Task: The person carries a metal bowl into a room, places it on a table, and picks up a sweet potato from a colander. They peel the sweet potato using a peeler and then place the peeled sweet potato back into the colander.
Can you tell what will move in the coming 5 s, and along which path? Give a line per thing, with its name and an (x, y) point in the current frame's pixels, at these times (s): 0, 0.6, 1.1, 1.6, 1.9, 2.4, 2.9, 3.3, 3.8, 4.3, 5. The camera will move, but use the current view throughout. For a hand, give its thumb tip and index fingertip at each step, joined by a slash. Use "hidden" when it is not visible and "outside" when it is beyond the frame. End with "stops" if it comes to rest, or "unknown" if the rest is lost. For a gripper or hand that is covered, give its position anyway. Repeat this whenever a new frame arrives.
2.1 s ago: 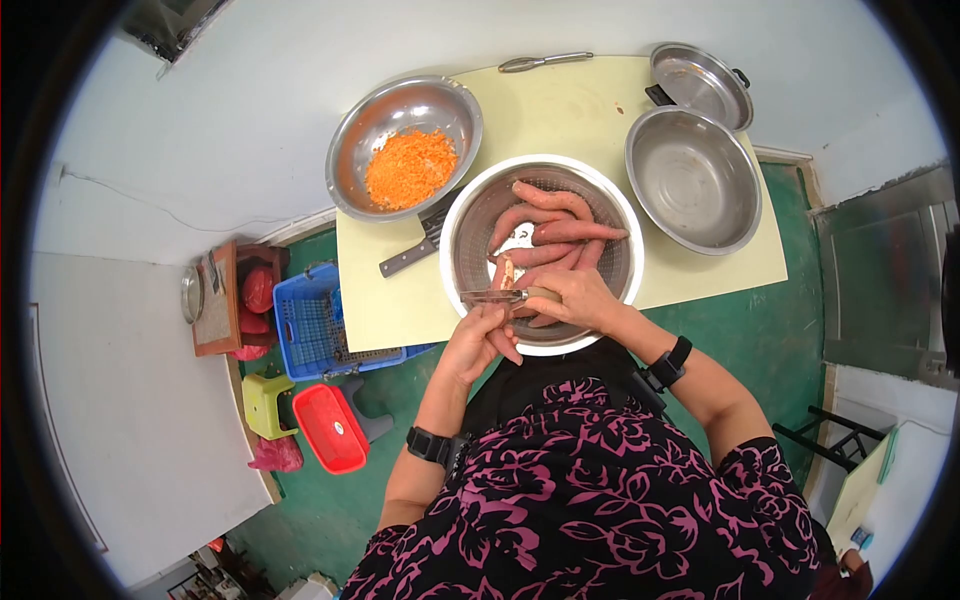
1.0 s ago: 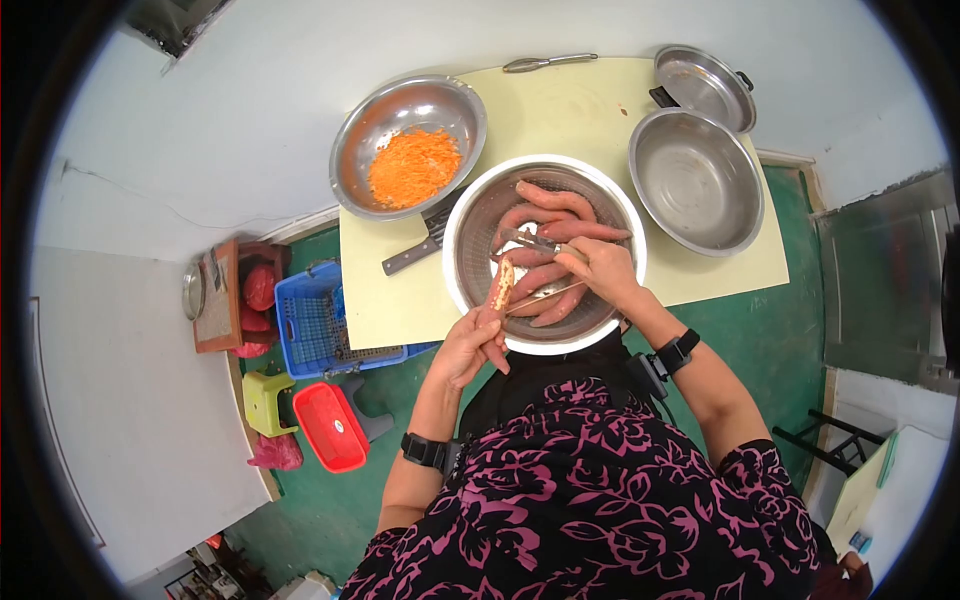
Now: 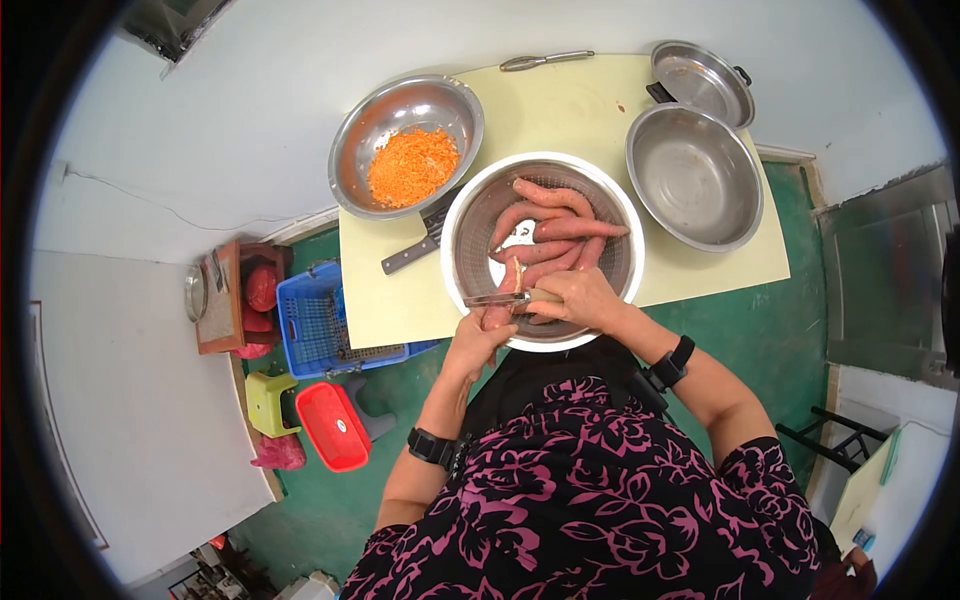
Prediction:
metal peeler with wooden handle: (522, 297) (521, 294) (535, 274) (540, 262) (534, 277) (549, 244) (529, 268) (529, 261) (536, 265) (539, 264) (550, 247)
left hand: (514, 329)/(508, 311) (510, 321)/(502, 312) (511, 315)/(507, 306) (514, 320)/(511, 300) (514, 324)/(508, 304) (510, 328)/(499, 299) (506, 326)/(493, 296) (503, 329)/(490, 298) (504, 336)/(494, 306) (496, 343)/(488, 313) (498, 327)/(491, 301)
right hand: (534, 308)/(543, 291) (531, 306)/(535, 287) (545, 284)/(548, 270) (547, 272)/(555, 259) (543, 286)/(553, 276) (555, 258)/(567, 250) (539, 282)/(550, 267) (548, 275)/(543, 253) (555, 276)/(544, 256) (562, 271)/(552, 253) (559, 261)/(557, 252)

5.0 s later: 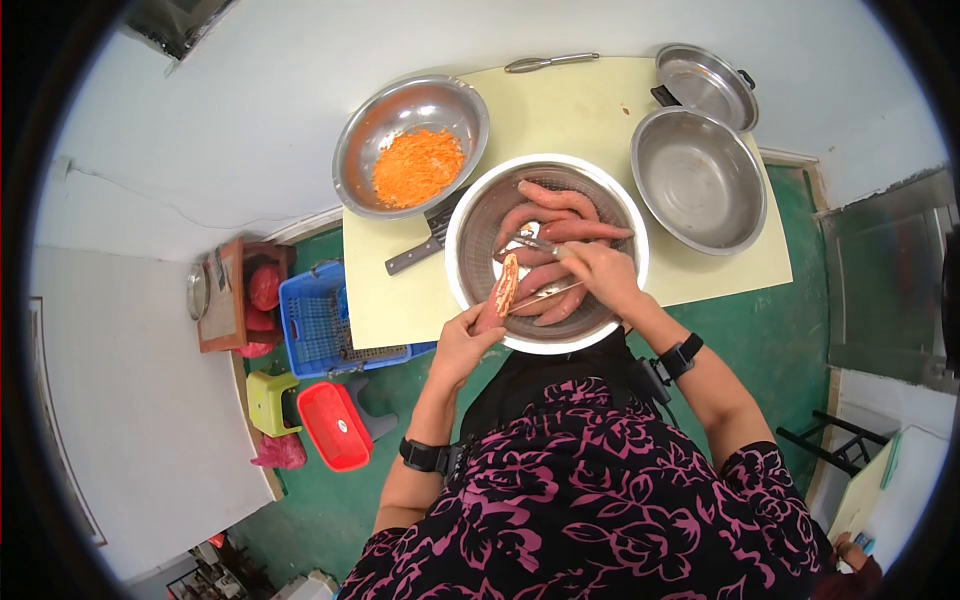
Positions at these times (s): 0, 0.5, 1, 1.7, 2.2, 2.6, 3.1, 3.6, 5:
long partly peeled sweet potato: (495, 306) (496, 308) (498, 307) (496, 302) (505, 286) (503, 291) (499, 290) (499, 290) (505, 297)
metal peeler with wooden handle: (555, 249) (544, 265) (534, 273) (565, 236) (521, 294) (550, 235) (543, 248) (541, 247) (542, 256)
left hand: (503, 329)/(496, 303) (507, 324)/(502, 301) (506, 323)/(509, 314) (500, 309)/(509, 301) (517, 315)/(515, 300) (512, 326)/(503, 301) (507, 320)/(495, 302) (507, 320)/(496, 301) (512, 310)/(512, 304)
right hand: (564, 263)/(562, 254) (559, 278)/(557, 261) (552, 283)/(549, 268) (578, 251)/(573, 243) (541, 303)/(542, 286) (564, 253)/(566, 240) (555, 260)/(557, 243) (551, 265)/(552, 252) (559, 267)/(559, 262)

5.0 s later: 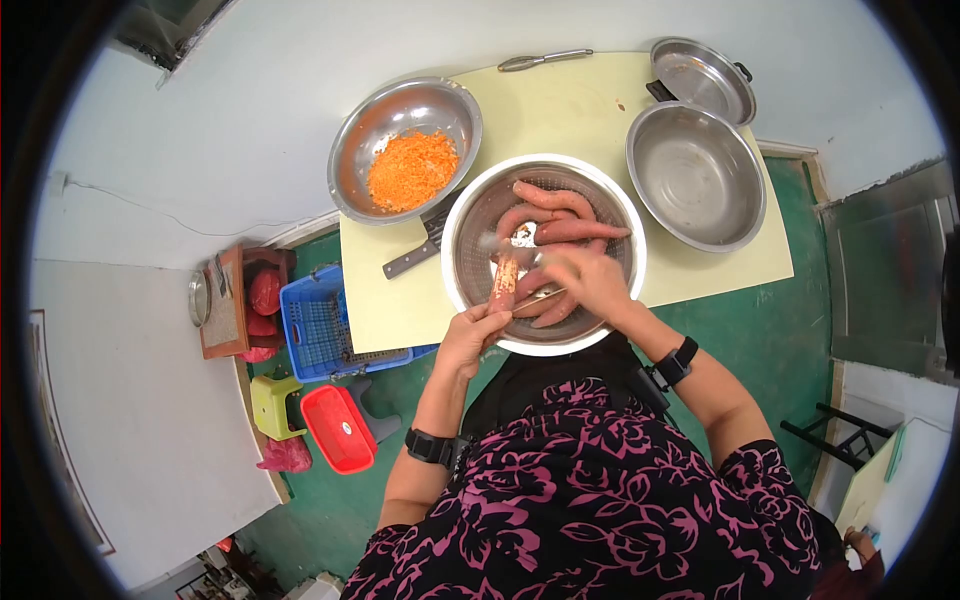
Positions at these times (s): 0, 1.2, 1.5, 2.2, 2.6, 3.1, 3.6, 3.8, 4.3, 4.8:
long partly peeled sweet potato: (501, 300) (515, 298) (499, 294) (497, 296) (497, 298) (501, 299) (496, 298) (482, 307) (494, 325) (516, 328)
metal peeler with wooden handle: (537, 258) (541, 217) (541, 251) (544, 250) (537, 266) (544, 259) (543, 257) (523, 280) (522, 294) (550, 269)
left hand: (509, 314)/(509, 307) (487, 293)/(525, 296) (482, 286)/(510, 292) (497, 304)/(511, 289) (496, 305)/(511, 290) (509, 317)/(516, 293) (495, 311)/(507, 297) (481, 304)/(501, 295) (492, 328)/(509, 317) (518, 336)/(527, 320)
right hand: (554, 269)/(556, 264) (535, 252)/(532, 252) (555, 265)/(555, 262) (553, 266)/(553, 251) (548, 277)/(550, 265) (552, 276)/(556, 263) (549, 267)/(555, 255) (538, 288)/(539, 276) (538, 298)/(536, 290) (565, 287)/(562, 271)

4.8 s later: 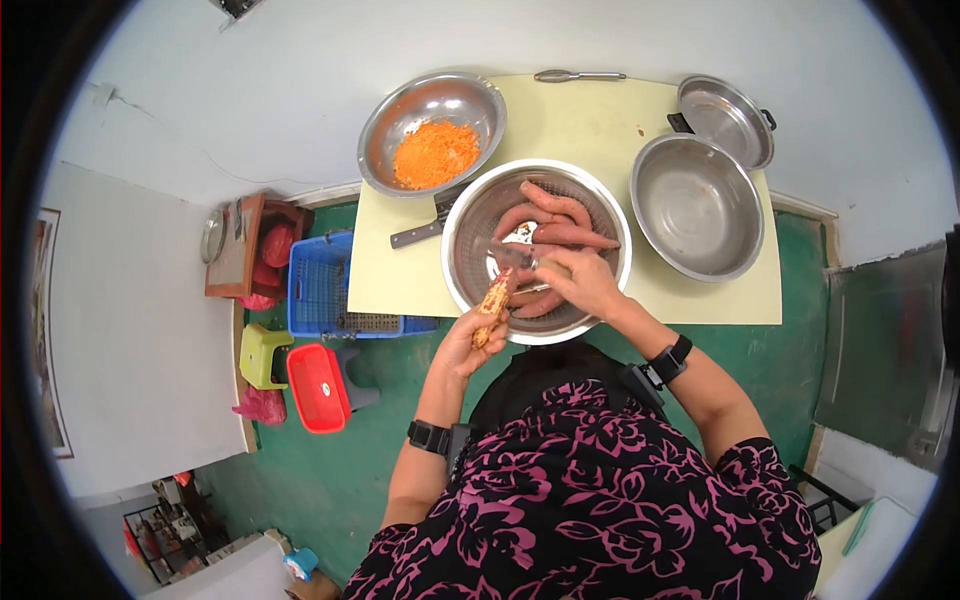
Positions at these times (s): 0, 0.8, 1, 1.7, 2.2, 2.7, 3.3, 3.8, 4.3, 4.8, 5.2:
long partly peeled sweet potato: (492, 306) (507, 299) (501, 289) (486, 285) (494, 290) (483, 293) (498, 291) (496, 291) (496, 293) (494, 291) (492, 286)
metal peeler with wooden handle: (533, 258) (543, 264) (529, 275) (545, 227) (537, 245) (564, 209) (532, 269) (524, 264) (514, 269) (511, 273) (534, 240)
left hand: (492, 313)/(504, 302) (527, 320)/(521, 298) (515, 309)/(514, 287) (477, 294)/(496, 284) (486, 302)/(504, 294) (478, 305)/(496, 293) (513, 301)/(512, 286) (513, 302)/(510, 288) (510, 301)/(508, 285) (511, 304)/(507, 285) (511, 301)/(501, 280)
right hand: (541, 276)/(544, 263) (553, 275)/(550, 262) (545, 277)/(543, 269) (550, 243)/(549, 232) (544, 257)/(544, 246) (567, 226)/(568, 222) (534, 276)/(548, 270) (528, 274)/(541, 264) (523, 272)/(527, 262) (521, 277)/(536, 280) (542, 248)/(546, 246)

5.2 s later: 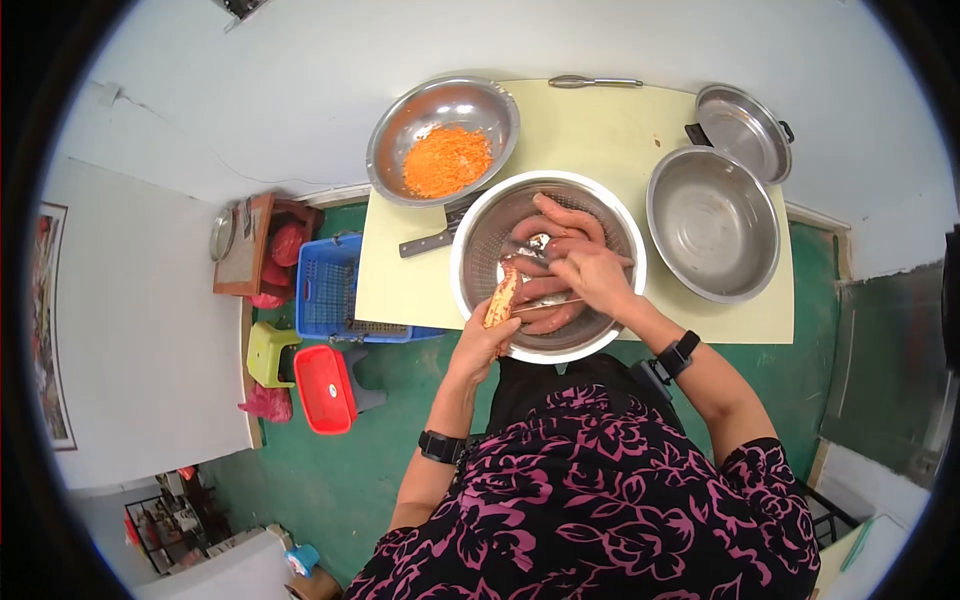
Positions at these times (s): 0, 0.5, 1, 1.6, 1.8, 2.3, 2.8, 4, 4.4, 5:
long partly peeled sweet potato: (501, 304) (498, 304) (504, 302) (499, 307) (501, 304) (499, 310) (502, 309) (498, 323) (495, 327) (483, 328)
metal peeler with wooden handle: (546, 258) (544, 255) (541, 258) (518, 285) (536, 261) (525, 285) (531, 284) (540, 267) (527, 282) (529, 275)
left hand: (520, 321)/(511, 298) (518, 323)/(510, 301) (518, 324)/(505, 300) (519, 319)/(511, 309) (519, 322)/(513, 312) (519, 319)/(515, 310) (522, 314)/(516, 314) (508, 331)/(507, 329) (508, 337)/(509, 328) (486, 335)/(497, 330)
right hand: (554, 267)/(558, 264) (548, 266)/(558, 259) (543, 267)/(559, 261) (545, 295)/(533, 274) (554, 279)/(544, 259) (545, 291)/(537, 277) (553, 289)/(541, 273) (556, 276)/(542, 260) (552, 288)/(532, 271) (550, 285)/(536, 266)

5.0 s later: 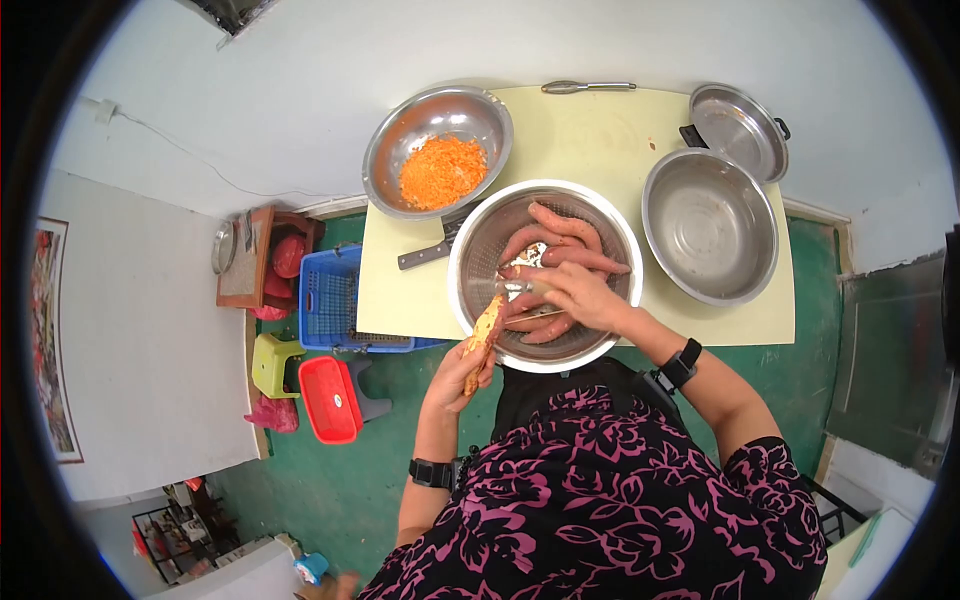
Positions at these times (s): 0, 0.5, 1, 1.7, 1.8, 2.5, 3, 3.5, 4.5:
metal peeler with wooden handle: (525, 286) (547, 262) (508, 302) (517, 301) (517, 301) (535, 279) (519, 296) (517, 286) (521, 284)
left hand: (483, 348)/(494, 342) (473, 334)/(499, 336) (474, 313)/(501, 310) (474, 316)/(504, 315) (474, 316)/(503, 315) (472, 325)/(499, 324) (477, 319)/(505, 319) (479, 321)/(504, 315) (469, 321)/(497, 324)
right hand: (547, 295)/(532, 277) (563, 278)/(553, 259) (531, 305)/(516, 287) (539, 305)/(526, 284) (539, 304)/(527, 284) (554, 296)/(543, 274) (543, 303)/(532, 281) (544, 298)/(532, 275) (544, 293)/(530, 273)

